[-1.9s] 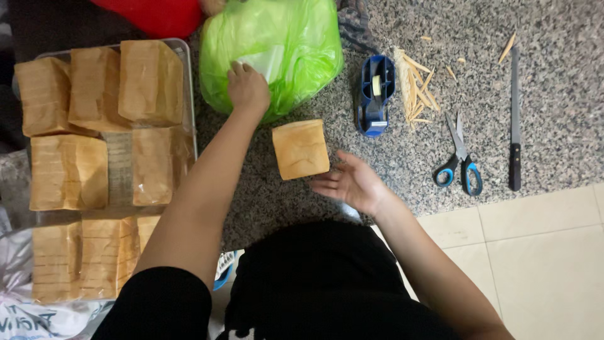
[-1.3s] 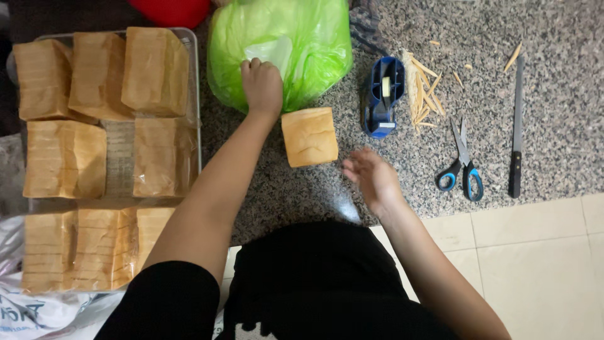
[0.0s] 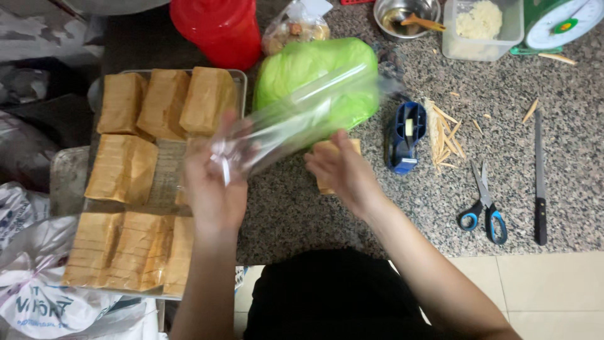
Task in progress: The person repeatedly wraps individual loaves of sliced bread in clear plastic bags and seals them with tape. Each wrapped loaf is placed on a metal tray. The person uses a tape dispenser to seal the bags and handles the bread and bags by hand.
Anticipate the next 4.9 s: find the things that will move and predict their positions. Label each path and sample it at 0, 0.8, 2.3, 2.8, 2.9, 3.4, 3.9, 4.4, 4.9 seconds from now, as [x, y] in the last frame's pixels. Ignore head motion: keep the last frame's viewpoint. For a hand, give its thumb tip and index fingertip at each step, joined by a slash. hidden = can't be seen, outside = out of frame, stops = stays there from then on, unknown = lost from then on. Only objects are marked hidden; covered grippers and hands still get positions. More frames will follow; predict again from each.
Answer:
sliced bread loaf: [338, 162] [338, 162] [338, 162] [338, 162] [338, 162] [338, 162] [338, 162] [326, 143] [328, 160]
clear plastic bag: [297, 118] [297, 220] [334, 209] [348, 176] [348, 173] [340, 164] [339, 156] [345, 156] [336, 155]
left hand: [209, 146]/[221, 133] [287, 196]/[282, 173] [293, 133]/[300, 148] [306, 139]/[312, 137] [310, 132]/[314, 133] [318, 147]/[324, 150] [315, 160]/[306, 152] [310, 140]/[317, 135] [323, 180]/[333, 183]
right hand: [343, 134]/[325, 136] [298, 214]/[304, 182] [381, 153]/[374, 163] [364, 124]/[359, 125] [361, 121]/[358, 123] [361, 139]/[360, 138] [337, 147]/[344, 133] [337, 136]/[332, 139] [360, 179]/[352, 175]

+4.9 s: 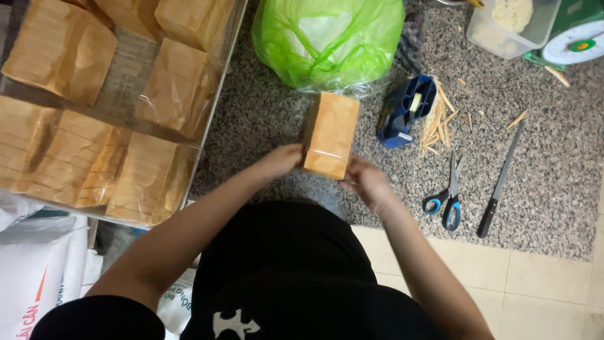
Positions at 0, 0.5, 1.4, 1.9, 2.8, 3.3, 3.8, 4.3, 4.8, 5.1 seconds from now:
sliced bread loaf: [331, 135] [334, 130] [327, 142] [325, 146] [325, 153] [337, 141] [346, 144] [358, 167] [371, 163] [364, 134]
clear plastic bag: [332, 127] [335, 125] [329, 136] [327, 140] [327, 146] [340, 134] [350, 137] [359, 167] [367, 163] [365, 133]
left hand: [311, 151]/[318, 156] [298, 161]/[303, 151] [307, 165]/[303, 158] [309, 177]/[308, 174] [308, 198]/[300, 161] [308, 179]/[298, 173] [327, 142]/[317, 135] [343, 161]/[332, 171] [339, 155]/[336, 159] [338, 112]/[334, 121]
right hand: [351, 163]/[341, 154] [344, 171]/[342, 159] [334, 170]/[345, 166] [335, 168]/[346, 160] [339, 192]/[344, 192] [342, 187]/[349, 181] [373, 154]/[370, 157] [392, 159]/[392, 167] [410, 156]/[406, 170] [413, 136]/[410, 150]

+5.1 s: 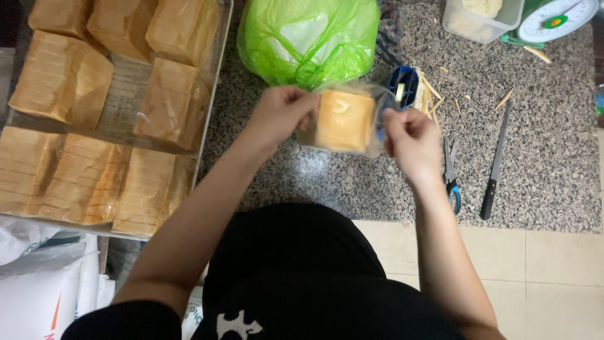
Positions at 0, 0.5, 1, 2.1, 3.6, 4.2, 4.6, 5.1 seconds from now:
sliced bread loaf: [344, 120] [312, 107] [309, 109] [337, 110] stops
clear plastic bag: [344, 118] [314, 111] [311, 110] [343, 105] [345, 109] [341, 104] stops
left hand: [316, 101]/[314, 110] [326, 56]/[322, 63] [290, 131]/[294, 129] [328, 106]/[311, 83] [334, 108]/[313, 82] [332, 101]/[317, 73] [329, 64]/[333, 26] [309, 93]/[301, 71]
right hand: [389, 114]/[389, 128] [352, 115]/[343, 144] [319, 66]/[327, 63] [351, 114]/[360, 99] [351, 114]/[367, 97] [336, 127]/[341, 101] [328, 136]/[336, 103] [318, 144]/[329, 103]

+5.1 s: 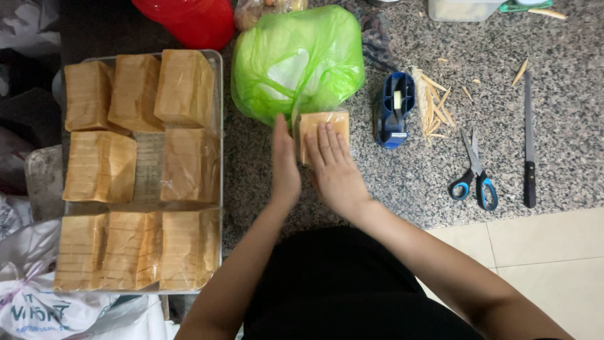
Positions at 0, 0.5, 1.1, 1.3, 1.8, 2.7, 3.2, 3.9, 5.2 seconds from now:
sliced bread loaf: [324, 137] [321, 135] [326, 143] [328, 145] [327, 136] [339, 136] stops
clear plastic bag: [323, 132] [321, 131] [326, 143] [328, 145] [327, 136] [339, 136] stops
strip of clear tape: hidden hidden hidden hidden hidden hidden hidden [404, 113] [395, 142]
left hand: [285, 133]/[278, 111] [325, 177]/[326, 143] [326, 186]/[337, 160] [326, 185]/[341, 161] [328, 173]/[343, 170] [339, 168]/[336, 146] stops
right hand: [313, 173]/[311, 134] [337, 158]/[352, 115] [316, 126]/[307, 103] [313, 120]/[303, 116] [331, 146]/[320, 139] [407, 121]/[403, 125] [410, 144]/[405, 144] [414, 114]/[411, 121] [405, 149]/[398, 147]

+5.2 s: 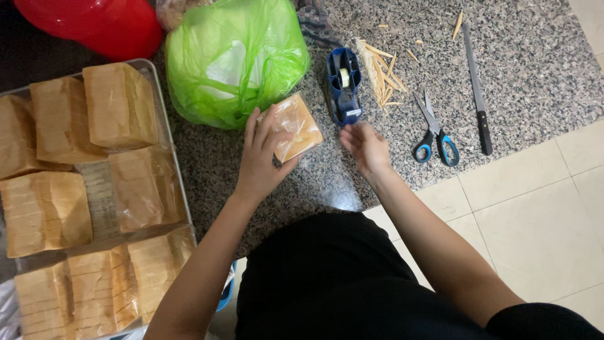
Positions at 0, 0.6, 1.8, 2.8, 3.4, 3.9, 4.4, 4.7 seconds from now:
sliced bread loaf: [293, 127] [289, 126] [285, 124] [180, 175] [71, 199] [78, 209] stops
sliced bread loaf: [46, 212] [46, 212] [46, 212] [46, 212] [46, 212] [42, 211] outside [64, 197]
clear plastic bag: [293, 127] [289, 126] [285, 124] [180, 175] [71, 199] [78, 209] stops
left hand: [299, 157]/[288, 136] [294, 158]/[286, 140] [291, 157]/[291, 138] [141, 195]/[117, 183] [67, 222]/[67, 245] [21, 248]/[35, 252] outside [27, 268]/[46, 238]
right hand: [361, 125]/[354, 125] [350, 119]/[345, 117] [341, 149]/[335, 154] [285, 177]/[287, 171] [95, 220]/[93, 212] [9, 195]/[15, 177] outside outside

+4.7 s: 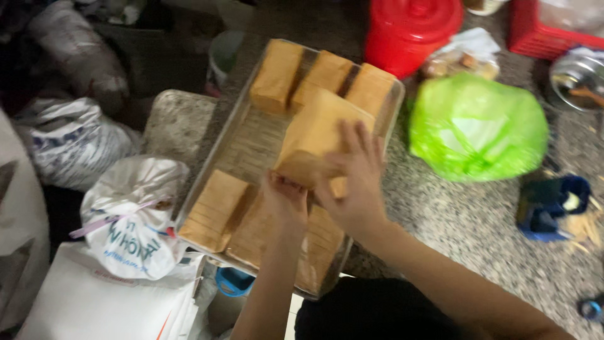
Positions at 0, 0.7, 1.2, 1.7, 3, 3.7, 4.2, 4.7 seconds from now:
sliced bread loaf: [324, 140] [483, 214] [529, 232] [516, 224] stops
clear plastic bag: hidden hidden hidden [477, 133] [487, 133] [563, 115] [467, 238] [541, 269]
left hand: [264, 169]/[283, 157] [522, 234]/[541, 223] [549, 235]/[546, 229] [470, 149]/[465, 125] [475, 144]/[475, 145] [518, 167]/[528, 157] [442, 225]/[434, 190] [550, 257]/[551, 248]
right hand: [322, 174]/[330, 158] [490, 245]/[475, 228] [515, 260]/[509, 267] [575, 236]/[567, 232] [593, 205]/[581, 199] outside/[558, 170] [520, 203]/[504, 223] [551, 266]/[546, 248]

